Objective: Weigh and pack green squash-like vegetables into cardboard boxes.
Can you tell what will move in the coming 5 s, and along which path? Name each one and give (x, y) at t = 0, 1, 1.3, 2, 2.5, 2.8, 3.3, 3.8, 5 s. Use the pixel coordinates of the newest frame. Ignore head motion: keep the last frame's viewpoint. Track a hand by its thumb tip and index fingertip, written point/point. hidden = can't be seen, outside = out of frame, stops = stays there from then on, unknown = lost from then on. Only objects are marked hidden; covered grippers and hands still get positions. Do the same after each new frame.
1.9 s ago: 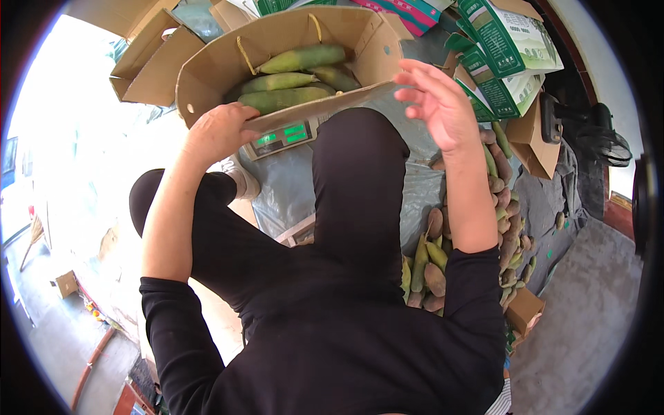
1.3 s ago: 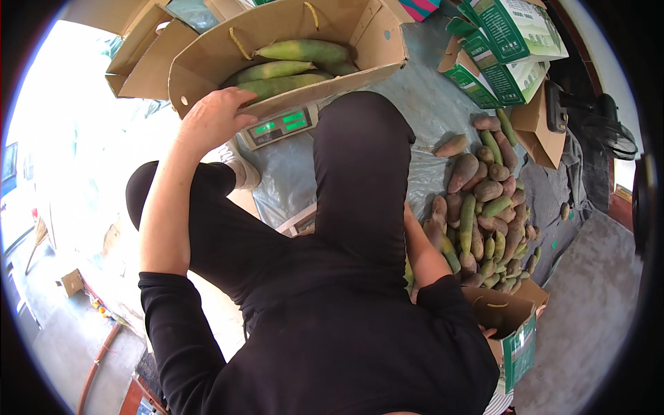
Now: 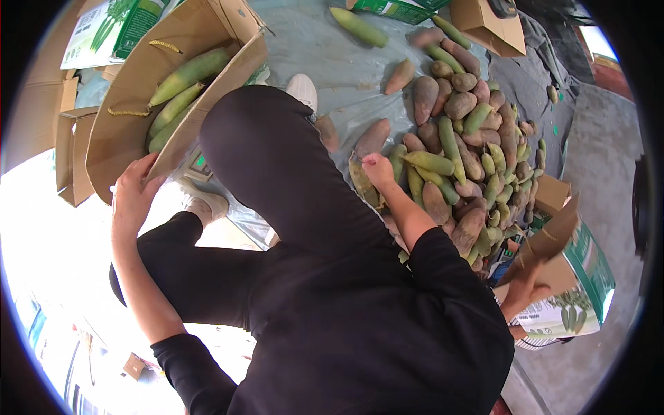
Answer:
short brownish vegetable: (326, 133) (334, 51) outside (217, 79) stops
large pinkish-brown vegetable with green tip: (371, 140) (371, 140) (371, 140) (371, 140) (371, 140) (371, 140) (382, 133) (351, 83) (183, 96)
yellow-green oblong vegetable: (362, 179) (357, 109) stops
left hand: (159, 178)/(155, 155) (161, 189)/(157, 174) (163, 184)/(159, 170) (155, 181)/(150, 165) (152, 170)/(146, 159) (154, 165)/(146, 154) (153, 167)/(148, 154) (152, 166)/(146, 155) (146, 171)/(139, 159)
right hand: (364, 164)/(364, 161) (339, 110)/(348, 96) (326, 16)/outside (357, 79)/(367, 62) (380, 144)/(397, 138) (378, 141)/(398, 138) (376, 139)/(387, 141) (362, 106)/(373, 85) (187, 64)/(167, 21)

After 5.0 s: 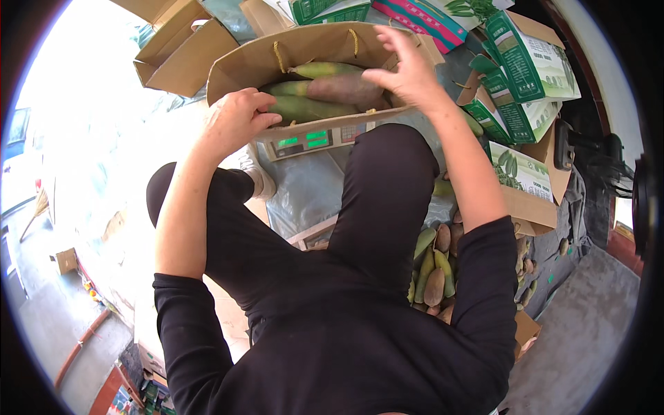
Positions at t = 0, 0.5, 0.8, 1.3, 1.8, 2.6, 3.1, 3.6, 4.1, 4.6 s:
open cardboard box with yellow rope handles: (322, 79) (322, 79) (322, 79) (320, 78) (295, 70) (183, 242) (223, 270) (204, 270) (197, 277) hidden
left hand: (271, 118)/(268, 103) (239, 78)/(235, 61) (215, 74)/(190, 63) (217, 107)/(210, 118) (203, 106)/(198, 118) (171, 295)/(173, 297) (183, 309)/(176, 310) (240, 203)/(237, 191) (231, 259)/(228, 244) (217, 289)/(214, 277)
right hand: (369, 74)/(378, 29) (439, 59)/(445, 46) (426, 63)/(441, 65) (413, 69)/(423, 70) (400, 59)/(409, 62) (196, 199)/(197, 196) (191, 219)/(197, 207) (352, 87)/(347, 87) (483, 106)/(477, 101) (519, 204)/(524, 216)

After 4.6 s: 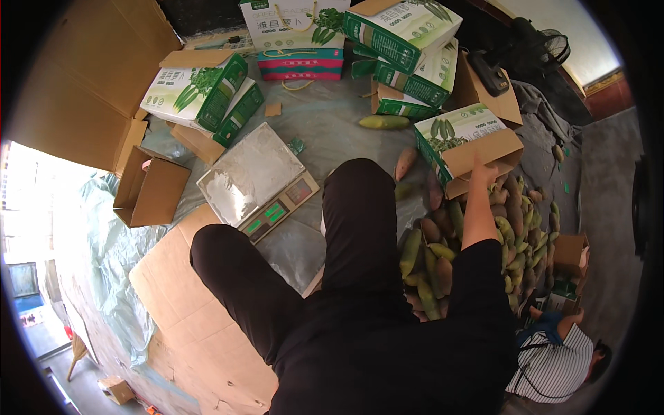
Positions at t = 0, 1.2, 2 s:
green and white printed carton: (469, 147) (446, 101) (204, 176)
left hand: (261, 368)/(255, 359) (201, 212)/(202, 200) (202, 236)/(185, 205)
right hand: (479, 156)/(492, 162) (479, 138)/(478, 123) (278, 163)/(273, 165)

